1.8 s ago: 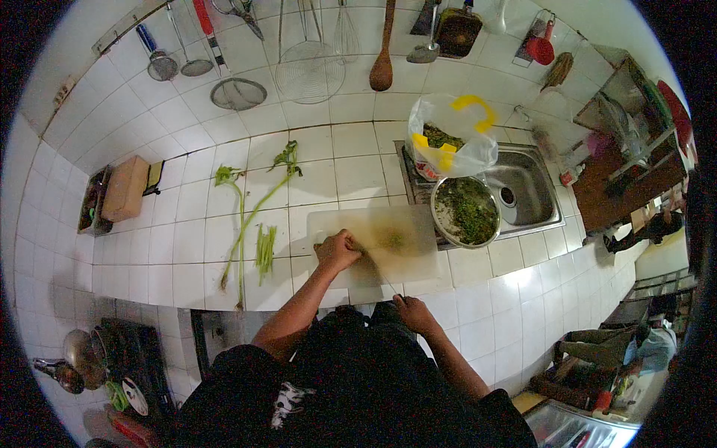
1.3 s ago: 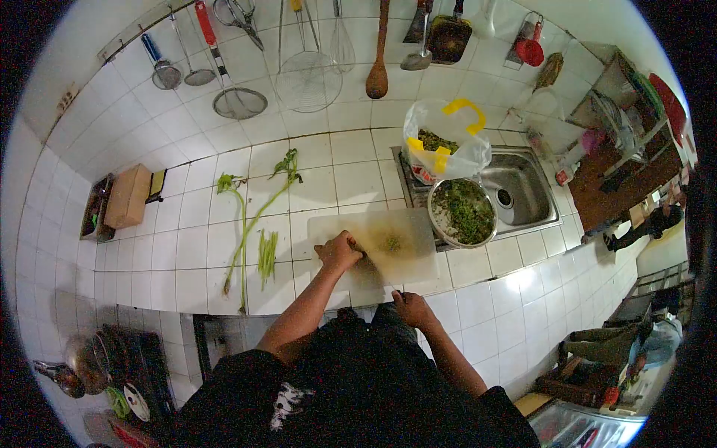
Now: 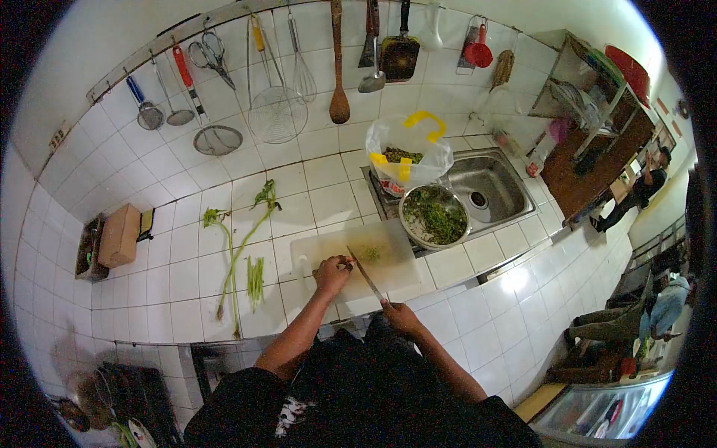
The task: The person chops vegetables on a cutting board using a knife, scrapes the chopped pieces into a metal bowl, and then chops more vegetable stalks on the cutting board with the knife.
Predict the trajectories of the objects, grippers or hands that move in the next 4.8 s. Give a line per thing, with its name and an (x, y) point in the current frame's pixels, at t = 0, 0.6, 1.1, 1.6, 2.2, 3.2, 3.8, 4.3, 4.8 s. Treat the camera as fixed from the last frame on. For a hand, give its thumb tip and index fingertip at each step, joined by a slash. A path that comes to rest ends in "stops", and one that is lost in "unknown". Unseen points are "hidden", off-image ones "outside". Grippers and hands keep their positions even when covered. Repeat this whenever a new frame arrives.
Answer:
kitchen knife: (370, 281) (377, 278) (380, 277) (374, 277) (378, 283) (393, 294) (388, 279) (388, 278) (394, 283)
small bunch of cut celery stalks: (258, 278) (258, 278) (258, 278) (258, 278) (258, 278) (258, 278) (258, 278) (239, 266) (350, 267)
left hand: (349, 266)/(350, 262) (336, 270)/(327, 260) (338, 273)/(330, 263) (338, 274)/(332, 266) (337, 276)/(331, 268) (251, 276)/(240, 273) (240, 275)/(238, 274) (240, 275)/(237, 269) (345, 274)/(344, 265)
right hand: (381, 301)/(386, 312) (387, 292)/(392, 305) (390, 290)/(395, 305) (379, 291)/(388, 302) (385, 297)/(390, 307) (408, 314)/(409, 320) (398, 293)/(401, 301) (400, 298)/(404, 307) (405, 300)/(407, 308)

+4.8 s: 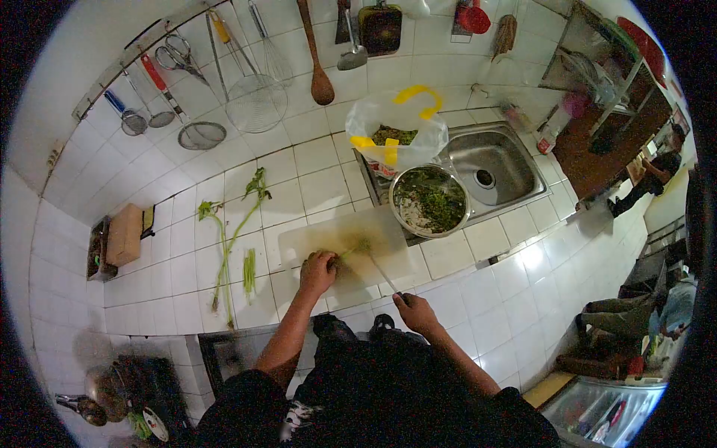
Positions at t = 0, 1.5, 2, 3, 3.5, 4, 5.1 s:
kitchen knife: (384, 276) (368, 272) (371, 275) (359, 276) stops
right hand: (394, 294)/(399, 301) (378, 287)/(387, 296) (381, 290)/(387, 299) (363, 293)/(374, 304) (373, 294)/(377, 302) (360, 284)/(369, 296) (369, 294)/(378, 307)

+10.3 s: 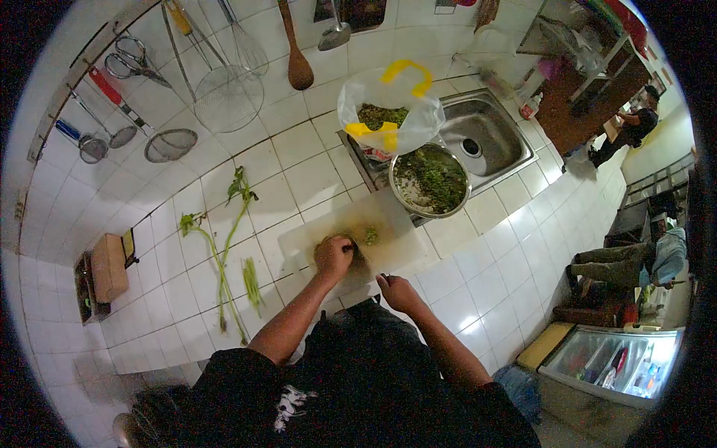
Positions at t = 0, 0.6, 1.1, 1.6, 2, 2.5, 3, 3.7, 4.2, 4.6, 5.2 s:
kitchen knife: (369, 262) (377, 271) (371, 265) (374, 273) (367, 266) (370, 267) (364, 266) (372, 276) (360, 265) (372, 268) (372, 273)
right hand: (378, 278)/(386, 288) (389, 287)/(395, 299) (384, 284)/(389, 295) (386, 288)/(392, 298) (376, 283)/(385, 295) (381, 282)/(391, 295) (377, 284)/(384, 292) (385, 291)/(392, 303) (370, 284)/(376, 294) (385, 288)/(392, 297) (383, 287)/(389, 299)

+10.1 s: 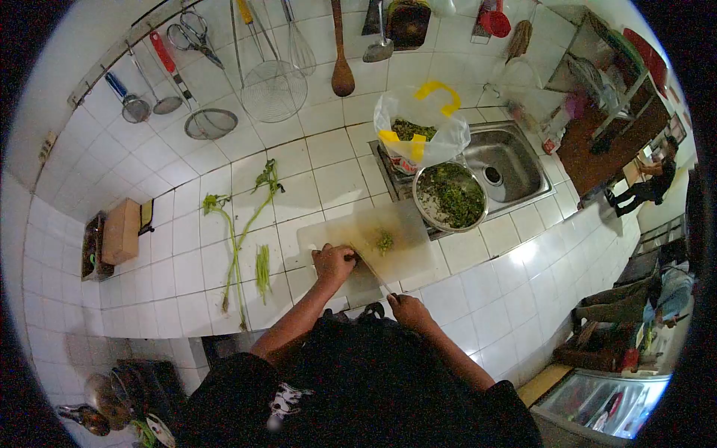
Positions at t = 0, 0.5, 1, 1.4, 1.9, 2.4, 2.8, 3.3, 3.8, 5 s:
kitchen knife: (378, 279) (374, 278) (377, 282) (372, 280) (375, 279) (363, 273) (373, 278) (363, 276) (368, 285) (365, 274)
left hand: (352, 260)/(350, 254) (350, 265)/(349, 257) (351, 263)/(350, 256) (347, 265)/(347, 258) (348, 265)/(348, 258) (347, 264)/(345, 258) (347, 265)/(345, 261) (347, 272)/(346, 266) (345, 279)/(343, 272) (343, 268)/(342, 258)
right hand: (389, 294)/(395, 305) (387, 292)/(395, 306) (387, 297)/(394, 308) (382, 295)/(391, 310) (387, 296)/(395, 310) (374, 291)/(381, 301) (383, 295)/(392, 305) (373, 294)/(382, 305) (378, 300)/(387, 313) (379, 295)/(384, 307)

